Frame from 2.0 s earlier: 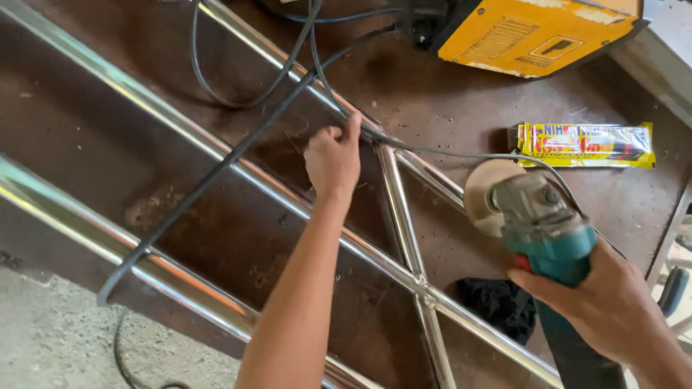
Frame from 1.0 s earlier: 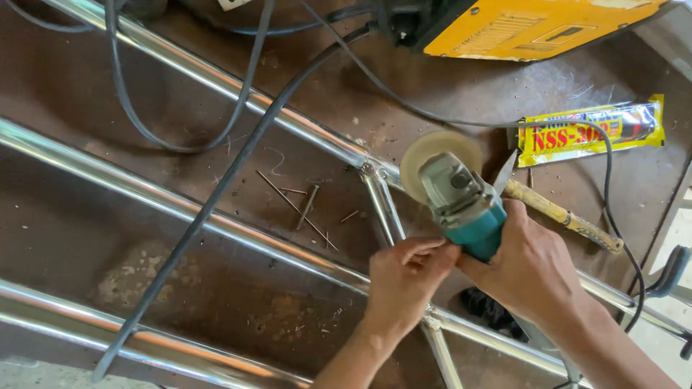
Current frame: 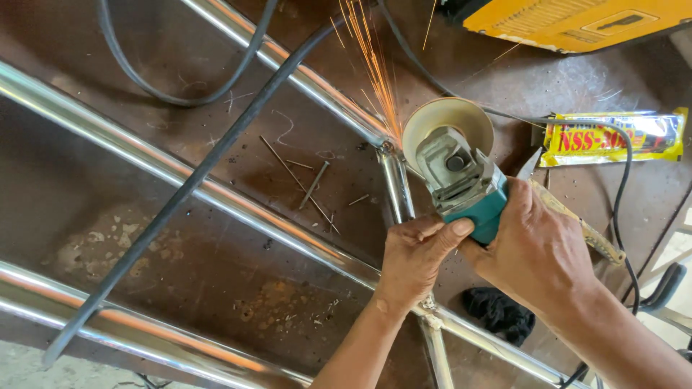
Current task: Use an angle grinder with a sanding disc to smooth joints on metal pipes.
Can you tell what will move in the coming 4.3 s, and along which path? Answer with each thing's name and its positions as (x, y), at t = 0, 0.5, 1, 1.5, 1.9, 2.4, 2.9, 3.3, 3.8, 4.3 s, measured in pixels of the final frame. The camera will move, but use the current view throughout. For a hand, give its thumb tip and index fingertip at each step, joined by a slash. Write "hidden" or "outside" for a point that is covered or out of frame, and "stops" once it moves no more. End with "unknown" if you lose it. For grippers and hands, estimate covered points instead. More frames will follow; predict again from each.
teal angle grinder: (480, 214) (480, 211) (481, 214) (483, 214) (489, 214) (497, 206) (526, 220) (524, 217) (523, 215) (527, 209)
left hand: (465, 229)/(471, 223) (461, 228)/(470, 217) (466, 233)/(474, 220) (468, 233)/(476, 216) (470, 234)/(477, 216) (471, 227)/(475, 221) (535, 246)/(504, 245) (535, 243)/(500, 245) (533, 239)/(501, 243) (537, 233)/(501, 238)
right hand: (468, 235)/(515, 190) (468, 232)/(515, 194) (474, 235)/(516, 191) (470, 228)/(520, 183) (473, 229)/(527, 192) (481, 224)/(532, 181) (544, 187)/(517, 199) (541, 183)/(519, 191) (542, 183)/(516, 193) (546, 175)/(520, 185)

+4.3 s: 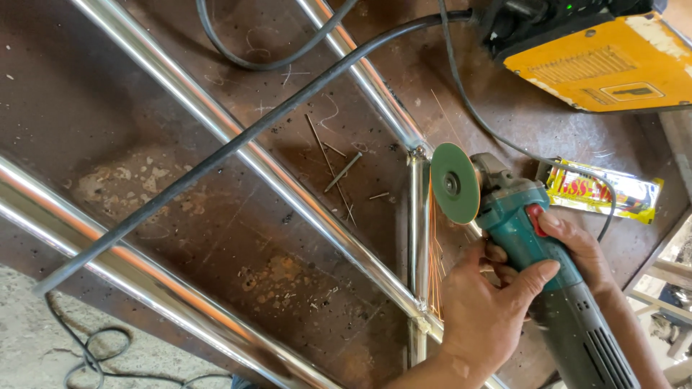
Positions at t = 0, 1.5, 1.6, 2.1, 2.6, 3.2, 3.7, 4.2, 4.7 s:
teal angle grinder: (532, 246) (509, 222) (505, 218) (505, 205) (509, 197) (494, 196) (492, 199) (505, 281) (511, 280)
left hand: (550, 269)/(511, 268) (489, 237)/(497, 234) (485, 230)/(493, 233) (488, 222)/(492, 220) (492, 217)/(491, 204) (479, 217)/(487, 223) (475, 226)/(488, 213) (494, 286)/(492, 304) (506, 284)/(491, 313)
right hand: (548, 219)/(521, 224) (500, 243)/(548, 194) (497, 237)/(539, 191) (493, 227)/(534, 177) (494, 222)/(526, 170) (493, 223)/(530, 165) (508, 214)/(535, 168) (491, 309)/(528, 268) (495, 310)/(520, 256)

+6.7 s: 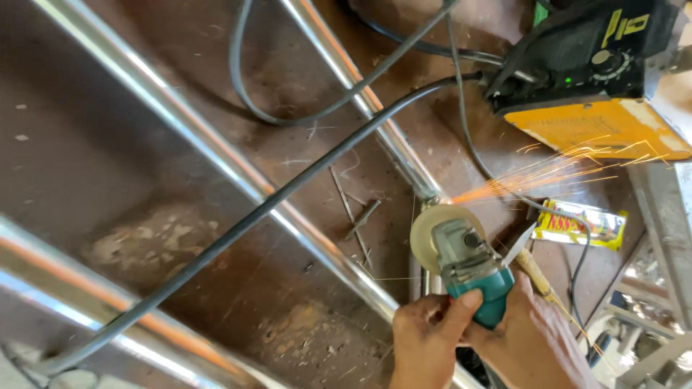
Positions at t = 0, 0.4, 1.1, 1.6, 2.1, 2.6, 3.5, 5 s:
left hand: (470, 294)/(468, 307) outside outside outside unknown

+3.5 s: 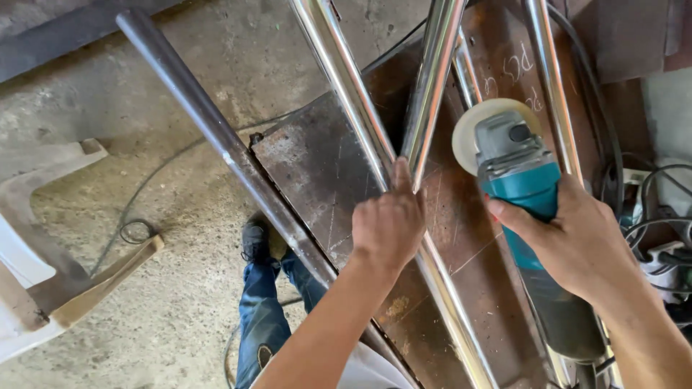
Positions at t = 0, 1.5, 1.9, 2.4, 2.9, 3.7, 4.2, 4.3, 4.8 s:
teal angle grinder: (530, 216) (504, 210) (500, 212) (499, 212) (493, 208) (493, 207) (498, 208) (519, 217) (502, 222)
left hand: (408, 206)/(401, 167) (470, 208)/(507, 224) (467, 207)/(505, 226) (470, 208)/(507, 231) (464, 205)/(500, 229) (463, 204)/(498, 228) (467, 206)/(504, 228) (487, 209)/(514, 229) (479, 213)/(505, 243)
right hand: (495, 215)/(519, 186) (504, 225)/(523, 218) (506, 234)/(509, 232) (491, 227)/(533, 203) (485, 225)/(522, 219) (488, 224)/(521, 219) (492, 225)/(533, 223) (505, 232)/(550, 224) (494, 239)/(518, 216)

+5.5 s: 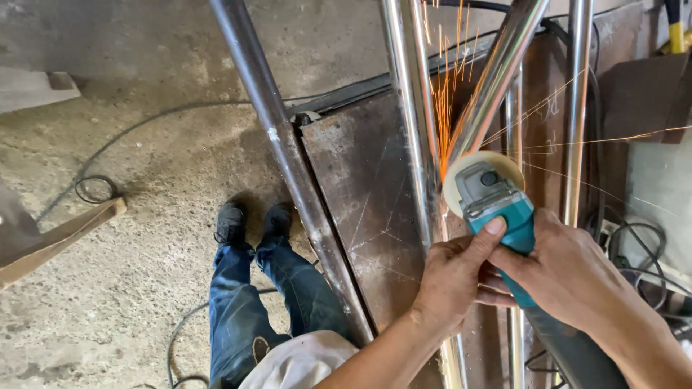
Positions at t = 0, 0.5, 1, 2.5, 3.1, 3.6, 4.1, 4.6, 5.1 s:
teal angle grinder: (508, 238) (503, 229) (511, 229) (497, 232) (499, 229) (498, 224) (501, 224) (499, 225) (498, 237)
left hand: (499, 225)/(510, 259) (493, 222)/(505, 252) (510, 220)/(503, 244) (503, 220)/(485, 244) (500, 217)/(485, 245) (501, 211)/(491, 237) (502, 212)/(491, 237) (500, 210)/(494, 236) (511, 227)/(487, 253)
right hand: (498, 252)/(523, 249) (491, 248)/(521, 253) (496, 242)/(523, 244) (479, 237)/(497, 231) (478, 236)/(501, 238) (479, 234)/(504, 236) (482, 233)/(509, 237) (483, 235)/(512, 235) (483, 245)/(502, 238)

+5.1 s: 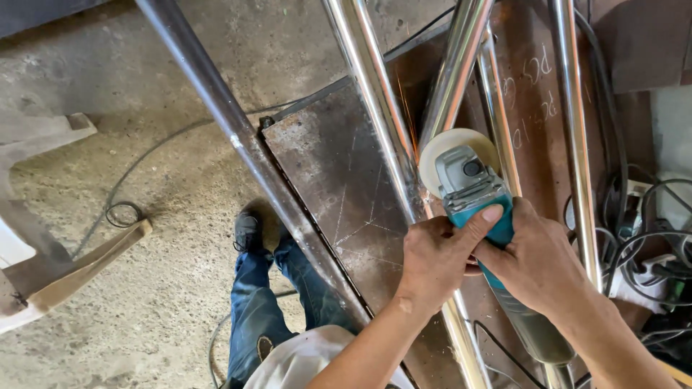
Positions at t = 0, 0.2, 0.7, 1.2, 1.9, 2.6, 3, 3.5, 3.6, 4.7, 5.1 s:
teal angle grinder: (489, 225) (491, 226) (486, 226) (482, 226) (490, 228) (472, 224) (474, 222) (472, 225) (466, 227) stops
left hand: (492, 214)/(478, 242) (492, 216)/(479, 241) (491, 218)/(476, 240) (486, 222)/(473, 234) (493, 225)/(479, 240) (476, 216)/(467, 234) (479, 219)/(464, 239) (478, 226)/(464, 236) (475, 227)/(463, 235) (472, 230)/(462, 233) (471, 233)/(461, 234)
right hand: (476, 234)/(499, 224) (475, 236)/(495, 222) (473, 237)/(491, 227) (468, 242)/(489, 229) (465, 243)/(488, 226) (460, 237)/(479, 222) (457, 243)/(473, 227) (451, 246)/(468, 222) (450, 248)/(467, 221) (450, 249)/(468, 221) (447, 251)/(464, 215)

